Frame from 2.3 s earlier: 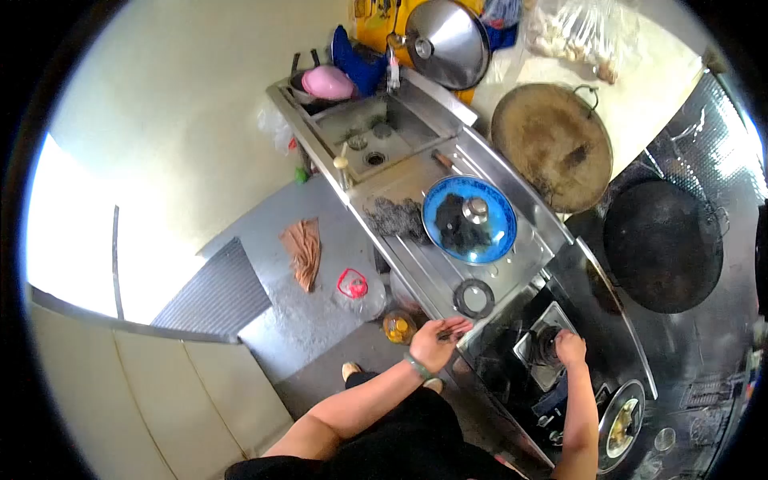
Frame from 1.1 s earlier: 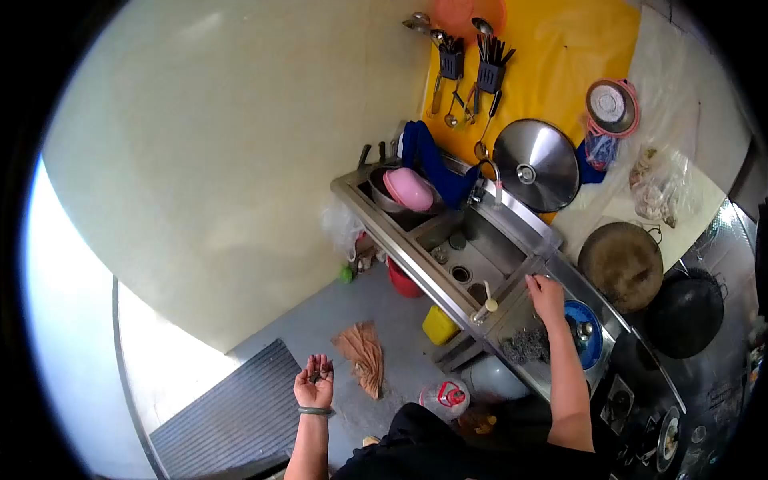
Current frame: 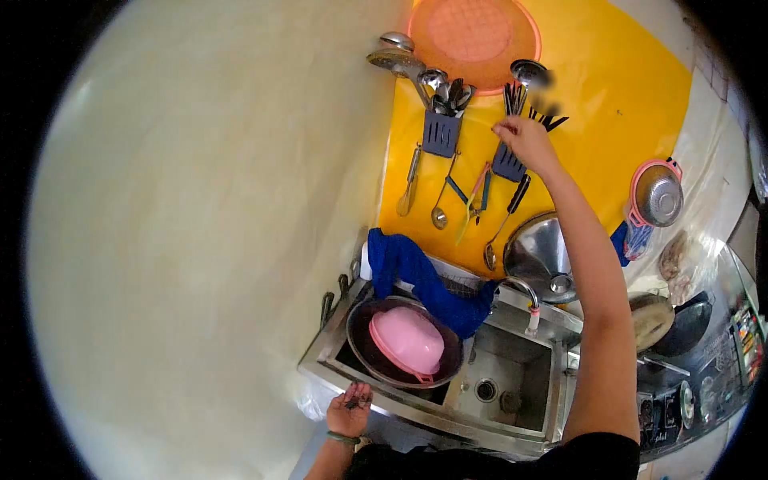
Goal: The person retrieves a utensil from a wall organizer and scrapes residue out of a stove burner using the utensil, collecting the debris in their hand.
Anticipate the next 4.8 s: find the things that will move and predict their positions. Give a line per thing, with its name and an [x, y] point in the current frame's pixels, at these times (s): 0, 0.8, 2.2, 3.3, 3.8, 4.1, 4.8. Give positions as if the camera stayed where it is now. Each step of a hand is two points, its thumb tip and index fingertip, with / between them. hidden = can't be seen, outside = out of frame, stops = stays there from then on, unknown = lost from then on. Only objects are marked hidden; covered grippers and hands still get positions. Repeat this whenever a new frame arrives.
long steel spoon: hidden [444, 94] [473, 75] outside outside [659, 476] [669, 399]
bits of black burnt residue: [356, 401] [355, 370] [362, 364] outside outside [640, 462] [652, 440]
left hand: [343, 392]/[351, 391] [345, 360]/[355, 355] [348, 356]/[360, 352] [580, 477]/outside [620, 478]/outside [641, 457]/[645, 457] [649, 436]/[653, 433]
right hand: [498, 129]/[499, 128] [445, 86]/[452, 92] [495, 49]/[498, 68] outside outside [668, 472]/[664, 472] [673, 394]/[671, 394]

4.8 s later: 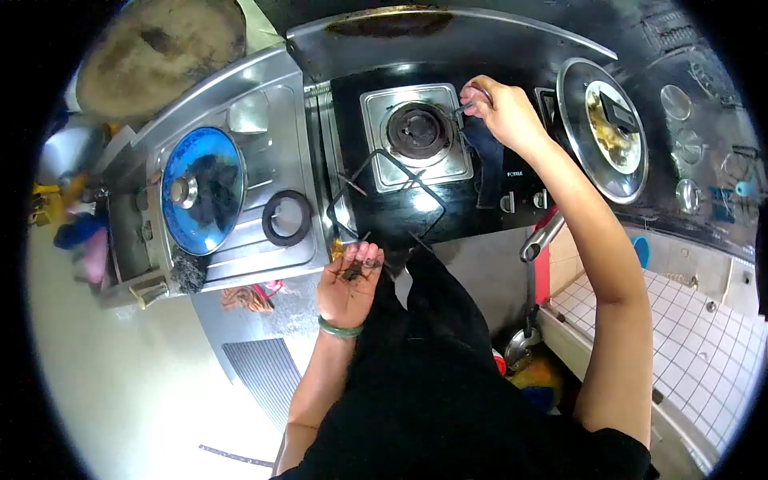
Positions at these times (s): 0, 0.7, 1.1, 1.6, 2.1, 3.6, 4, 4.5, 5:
long steel spoon: [462, 108] [448, 110] [455, 114] [459, 119] [459, 126] [467, 102] [467, 103] [465, 107] [465, 110]
bits of black burnt residue: [353, 272] [362, 254] [366, 252] [368, 249] hidden [378, 249] [381, 246] stops
left hand: [337, 258]/[352, 250] [347, 243]/[358, 233] [348, 241]/[363, 232] [350, 235]/[368, 230] unknown
right hand: [472, 93]/[469, 92] [460, 105]/[457, 101] [467, 107]/[463, 104] [470, 109]/[467, 109] [467, 109]/[466, 115] [472, 79]/[469, 89] [470, 81]/[468, 92] [469, 88]/[465, 97] [472, 90]/[467, 100]

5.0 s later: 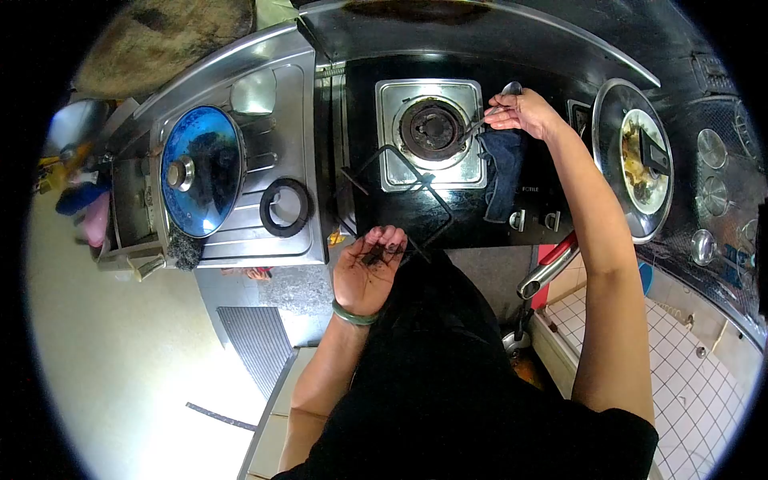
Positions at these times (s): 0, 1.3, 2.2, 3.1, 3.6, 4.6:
long steel spoon: [488, 114] [490, 121] [461, 153] [471, 179] [462, 185] [468, 180]
bits of black burnt residue: [374, 253] [370, 253] [354, 247] [359, 232] [363, 242] [370, 245]
left hand: [358, 239]/[374, 236] [353, 238]/[371, 234] [338, 228]/[357, 224] [348, 212]/[366, 211] [352, 221]/[367, 222] [362, 225]/[371, 228]
right hand: [499, 93]/[491, 103] [496, 107]/[490, 108] [461, 160]/[478, 150] [471, 195]/[480, 197] [456, 197]/[464, 191] [462, 189]/[467, 175]

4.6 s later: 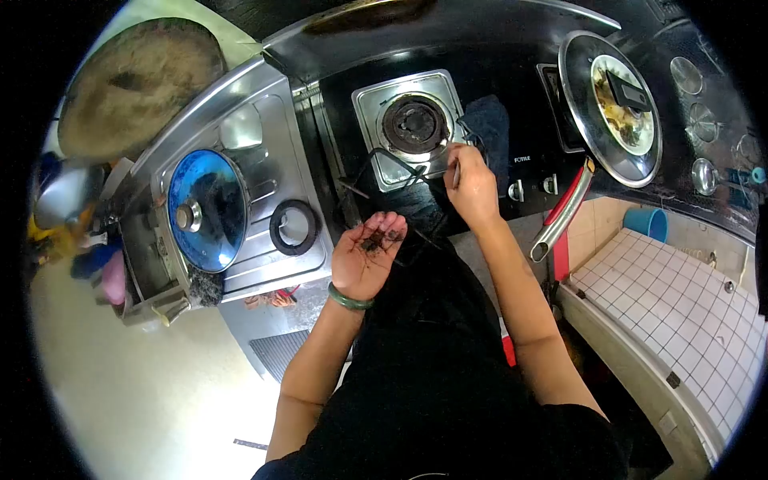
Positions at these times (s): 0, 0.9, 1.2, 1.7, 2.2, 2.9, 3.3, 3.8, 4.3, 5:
long steel spoon: [455, 162] [459, 157] [468, 158] [461, 161] [460, 153] [469, 146] [464, 147] [468, 150] [468, 151] [475, 131]
bits of black burnt residue: [376, 241] [373, 239] [373, 239] [374, 239] [377, 240] [387, 238] [385, 239] [385, 238] [400, 231] [433, 205]
left hand: [364, 224]/[373, 225] [361, 222]/[374, 222] [362, 222]/[374, 223] [361, 223]/[372, 225] [365, 223]/[378, 224] [372, 224]/[387, 224] [370, 224]/[388, 222] [372, 224]/[386, 224] [387, 217]/[402, 215] [412, 196]/[434, 190]
right hand: [452, 172]/[453, 157] [458, 157]/[454, 147] [465, 161]/[463, 151] [461, 158]/[457, 149] [458, 152]/[455, 143] [462, 145]/[463, 137] [462, 149]/[461, 141] [463, 151]/[464, 143] [461, 156]/[463, 139] [464, 129]/[466, 120]

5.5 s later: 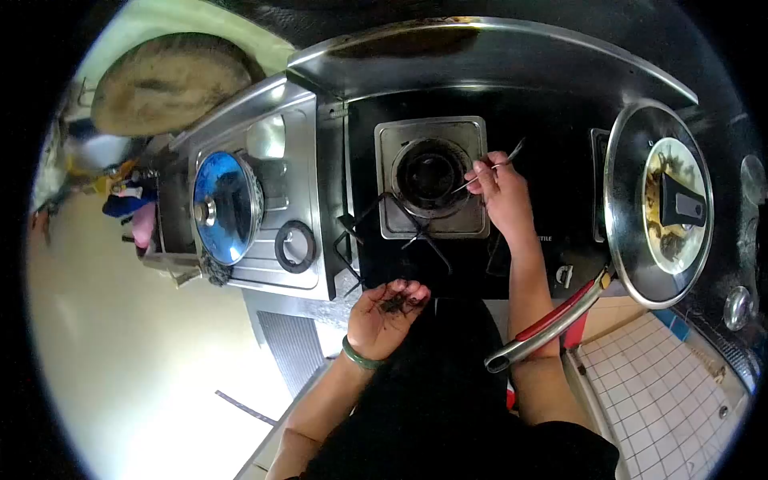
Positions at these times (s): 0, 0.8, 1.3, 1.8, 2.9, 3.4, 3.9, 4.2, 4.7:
long steel spoon: [488, 169] [480, 185] [489, 183] [483, 179] [486, 190] [415, 219] [171, 307] [144, 322] [119, 282]
bits of black burnt residue: [394, 304] [361, 323] [356, 324] hidden [356, 319] [310, 336] [205, 383] [203, 390] [155, 334]
left hand: [381, 286]/[397, 289] [353, 306]/[364, 309] [347, 308]/[358, 309] unknown
right hand: [479, 163]/[479, 165] [478, 170]/[478, 174] [487, 168]/[483, 172] [474, 168]/[469, 174] [489, 180]/[484, 182] [434, 208]/[430, 201] [167, 306]/[167, 299] [141, 321]/[142, 319] [116, 279]/[120, 281]

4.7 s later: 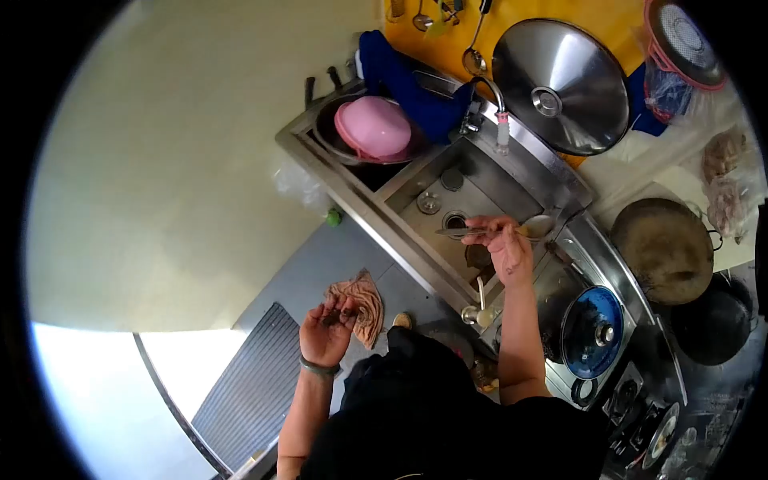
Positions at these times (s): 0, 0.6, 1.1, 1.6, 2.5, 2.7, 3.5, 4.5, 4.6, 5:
long steel spoon: [498, 229] [498, 78] outside outside hidden hidden hidden hidden hidden hidden
bits of black burnt residue: [332, 316] [338, 178] [310, 115] [304, 115] [300, 115] [301, 111] [305, 108] [485, 450] [499, 460] [577, 453]
left hand: [318, 308]/[332, 304] [332, 169]/[347, 166] [307, 108]/[316, 106] [301, 110]/[308, 106] [296, 110]/[303, 106] [296, 107]/[303, 103] [301, 102]/[308, 102] [495, 442]/[498, 458] [510, 454]/[511, 469] [584, 446]/[587, 455]
right hand: [514, 226]/[487, 223] [484, 73]/[484, 77] outside outside outside outside outside outside outside outside

